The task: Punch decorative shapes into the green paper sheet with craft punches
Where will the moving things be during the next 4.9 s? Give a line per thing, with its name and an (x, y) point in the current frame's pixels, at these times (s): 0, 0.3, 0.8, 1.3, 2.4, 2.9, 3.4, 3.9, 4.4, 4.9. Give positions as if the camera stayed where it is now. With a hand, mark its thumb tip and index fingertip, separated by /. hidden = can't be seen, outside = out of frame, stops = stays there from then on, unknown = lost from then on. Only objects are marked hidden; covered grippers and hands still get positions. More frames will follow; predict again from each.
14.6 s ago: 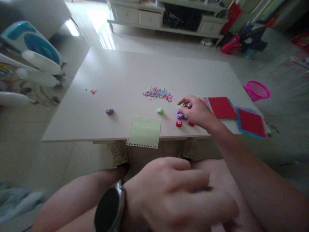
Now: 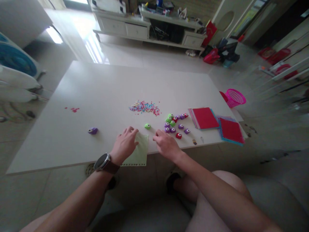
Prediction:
green paper sheet: (136, 151) (137, 152) (138, 153) (137, 155) (138, 155) stops
small green craft punch: (147, 126) (147, 126) (147, 126) (153, 134) (156, 132) stops
purple craft punch: (167, 130) (167, 130) (167, 130) (167, 130) (167, 130) (166, 132) (165, 132) (157, 141) (157, 141) (158, 143)
left hand: (136, 142)/(138, 133) (138, 142)/(138, 134) (138, 144)/(139, 136) (138, 145)/(140, 135) (139, 146)/(141, 137) (139, 146)/(141, 137) (139, 147)/(140, 140) (138, 143)/(143, 142) (139, 141)/(141, 144) (140, 140)/(141, 144)
right hand: (159, 142)/(155, 143) (168, 137)/(163, 139) (159, 139)/(148, 128) (157, 139)/(151, 135) (171, 129)/(168, 125) (166, 134)/(163, 129) (166, 130)/(160, 126) (159, 142)/(155, 141) (159, 142)/(156, 141) (162, 144)/(155, 147)

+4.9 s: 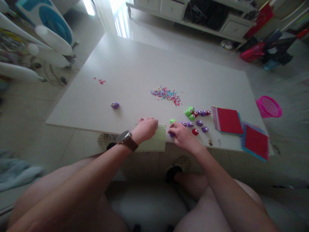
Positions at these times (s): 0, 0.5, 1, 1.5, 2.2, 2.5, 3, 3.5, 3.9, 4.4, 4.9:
left hand: (155, 126)/(155, 130) (155, 126)/(155, 130) (156, 128)/(156, 131) (156, 127)/(156, 130) (157, 127)/(156, 130) (156, 127)/(156, 130) (156, 127)/(159, 124) (160, 132)/(159, 130) (160, 132)/(158, 130) (170, 131)/(159, 131) (166, 130)/(157, 129)
right hand: (176, 136)/(168, 136) (171, 137)/(169, 131) (174, 133)/(170, 132) (172, 133)/(171, 133) (173, 134)/(171, 133) (172, 134)/(170, 133) (168, 134)/(168, 132) (170, 133)/(169, 133) (169, 132)/(168, 132) stops

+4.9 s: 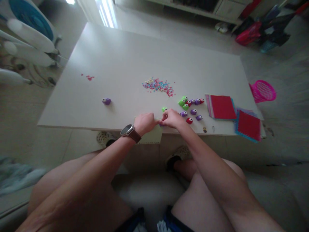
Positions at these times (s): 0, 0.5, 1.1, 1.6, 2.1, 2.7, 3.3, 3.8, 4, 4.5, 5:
small green craft punch: (164, 110) (164, 110) (164, 110) (164, 110) (164, 110) (164, 110) (164, 110) (164, 110) (164, 110) (162, 109) (170, 107)
purple craft punch: (162, 123) (168, 121) (168, 117) (169, 114) (171, 114) (175, 114) stops
left hand: (161, 122)/(153, 122) (156, 125)/(152, 122) (154, 126)/(151, 123) stops
right hand: (161, 124)/(162, 124) (167, 124)/(166, 120) (168, 118)/(161, 110) (172, 115)/(168, 109) (175, 115)/(169, 115) (175, 114)/(175, 113) (176, 116)/(169, 111) (177, 115)/(170, 106) (174, 116)/(167, 110) (168, 121)/(159, 111) (183, 111)/(182, 107)

